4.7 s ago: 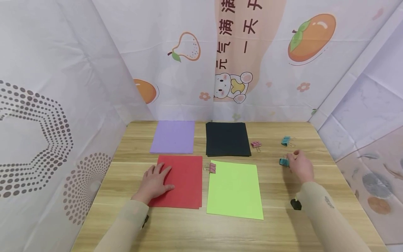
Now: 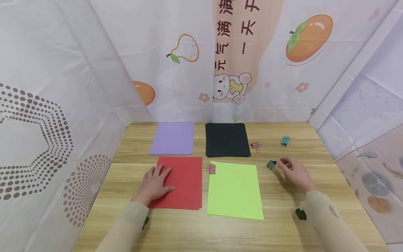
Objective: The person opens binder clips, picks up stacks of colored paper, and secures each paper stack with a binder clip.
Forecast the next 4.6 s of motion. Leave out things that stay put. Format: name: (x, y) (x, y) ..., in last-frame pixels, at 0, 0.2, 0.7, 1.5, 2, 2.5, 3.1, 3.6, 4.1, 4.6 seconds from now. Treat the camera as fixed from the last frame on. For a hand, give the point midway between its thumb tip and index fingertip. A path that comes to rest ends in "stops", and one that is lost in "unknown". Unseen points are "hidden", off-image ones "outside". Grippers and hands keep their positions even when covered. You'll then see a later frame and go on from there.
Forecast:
right hand: (281, 162) (279, 163) (276, 166) (275, 168) (274, 169) (275, 171) (274, 173) (273, 174) stops

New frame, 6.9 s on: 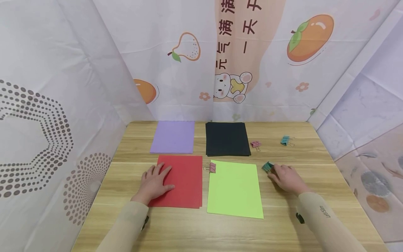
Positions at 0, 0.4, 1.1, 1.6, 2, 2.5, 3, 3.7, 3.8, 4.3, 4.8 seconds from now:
teal binder clip: (268, 167) (266, 167) (264, 163) (261, 161) (260, 161) (259, 161) (257, 162) (256, 163) stops
right hand: (273, 176) (272, 174) (271, 168) (268, 167) (268, 167) (267, 167) (264, 168) stops

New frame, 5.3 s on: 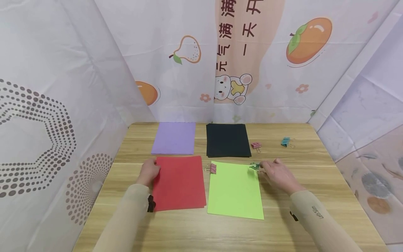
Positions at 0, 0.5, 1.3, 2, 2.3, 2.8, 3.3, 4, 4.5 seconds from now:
teal binder clip: (255, 167) (254, 167) (247, 166) (236, 166) (231, 166) (225, 166) (221, 166) (217, 167) (215, 168)
left hand: (156, 167) (158, 167) (158, 160) (158, 157) (159, 157) stops
right hand: (262, 171) (261, 172) (252, 170) (241, 171) (236, 172) (231, 173) (227, 172) (223, 174) (221, 175)

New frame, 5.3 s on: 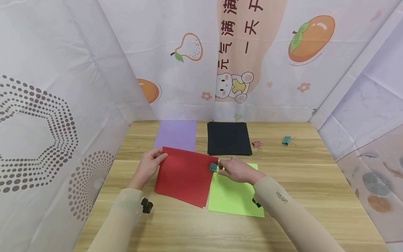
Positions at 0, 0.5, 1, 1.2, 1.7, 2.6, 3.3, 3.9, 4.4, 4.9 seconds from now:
teal binder clip: (213, 167) (213, 168) (213, 168) (213, 168) (212, 169) (204, 168) (200, 168) stops
red paper stack: (186, 176) (186, 177) (186, 177) (186, 177) (185, 178) (178, 181) (175, 183) (175, 185) stops
left hand: (164, 156) (165, 156) (165, 157) (165, 157) (164, 157) (157, 161) (154, 165) stops
right hand: (218, 174) (218, 176) (217, 175) (218, 174) (219, 173) (234, 170) (241, 168) (245, 167) (248, 166) (251, 165)

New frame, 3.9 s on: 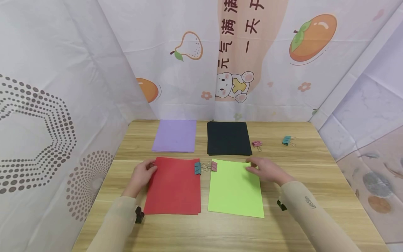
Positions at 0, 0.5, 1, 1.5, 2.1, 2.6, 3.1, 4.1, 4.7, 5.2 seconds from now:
pink binder clip: (257, 143) (257, 143) (257, 143) (257, 143) (257, 143) hidden hidden hidden hidden (263, 154)
right hand: (246, 167) (248, 166) (251, 165) (253, 159) (254, 151) (255, 151) (255, 152) (256, 153) (260, 156) (265, 153)

